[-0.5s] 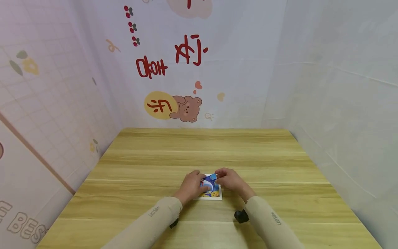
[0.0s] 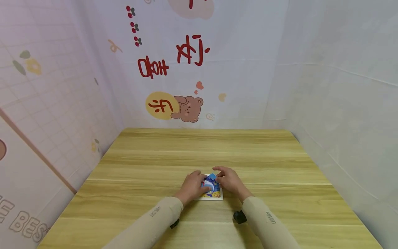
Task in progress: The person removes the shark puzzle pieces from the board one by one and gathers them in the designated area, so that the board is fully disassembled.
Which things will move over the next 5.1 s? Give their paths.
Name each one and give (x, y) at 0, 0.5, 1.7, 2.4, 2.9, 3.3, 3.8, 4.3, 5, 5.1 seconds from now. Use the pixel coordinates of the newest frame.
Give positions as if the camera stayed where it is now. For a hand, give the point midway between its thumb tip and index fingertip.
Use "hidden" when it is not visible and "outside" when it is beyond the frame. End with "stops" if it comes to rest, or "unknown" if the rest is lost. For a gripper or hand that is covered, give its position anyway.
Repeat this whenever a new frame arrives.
light blue corner puzzle piece: (212, 178) (212, 178) (233, 172) stops
dark blue edge puzzle piece: (207, 180) (207, 180) (207, 180) (207, 180) (207, 180) (207, 180) (207, 180) (207, 179) (210, 174) (217, 169)
right hand: (214, 177) (214, 177) (235, 173) (230, 169) (216, 178) (213, 183) (213, 185) (212, 182) (215, 175) (221, 171)

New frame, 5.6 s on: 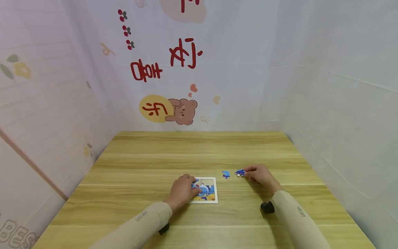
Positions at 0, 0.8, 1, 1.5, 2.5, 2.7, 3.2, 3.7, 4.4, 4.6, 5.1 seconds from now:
left hand: (198, 189) (195, 187) (191, 188) (192, 188) (194, 195) stops
right hand: (246, 176) (224, 170) (210, 174) (200, 181) (198, 185) (198, 185) (198, 184) (197, 184) (196, 180) stops

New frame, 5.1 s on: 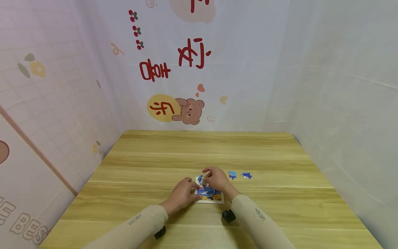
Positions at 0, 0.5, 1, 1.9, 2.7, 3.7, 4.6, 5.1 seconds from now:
blue and white corner puzzle piece: (201, 179) (211, 174) (255, 170) (261, 175) stops
blue edge puzzle piece with white stripe: (216, 192) (216, 192) (216, 192) (216, 192) (220, 188) (218, 188) (218, 189) (229, 183)
left hand: (200, 195) (200, 195) (200, 195) (200, 195) (209, 193) (208, 194) (211, 196) (210, 196)
right hand: (202, 179) (213, 173) (257, 169) (260, 169) (220, 188) (219, 188) (219, 191) (231, 185)

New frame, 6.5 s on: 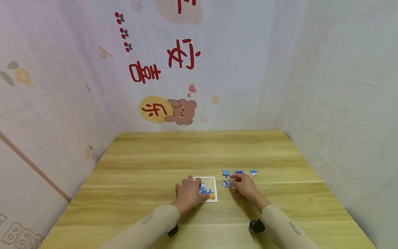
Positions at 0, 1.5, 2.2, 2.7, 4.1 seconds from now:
white and pale blue puzzle piece: (203, 187) (202, 189) (203, 186) (217, 178) hidden
left hand: (204, 194) (197, 196) (197, 195) (197, 195) (194, 193)
right hand: (230, 182) (204, 190) (203, 187) (219, 179) (223, 180)

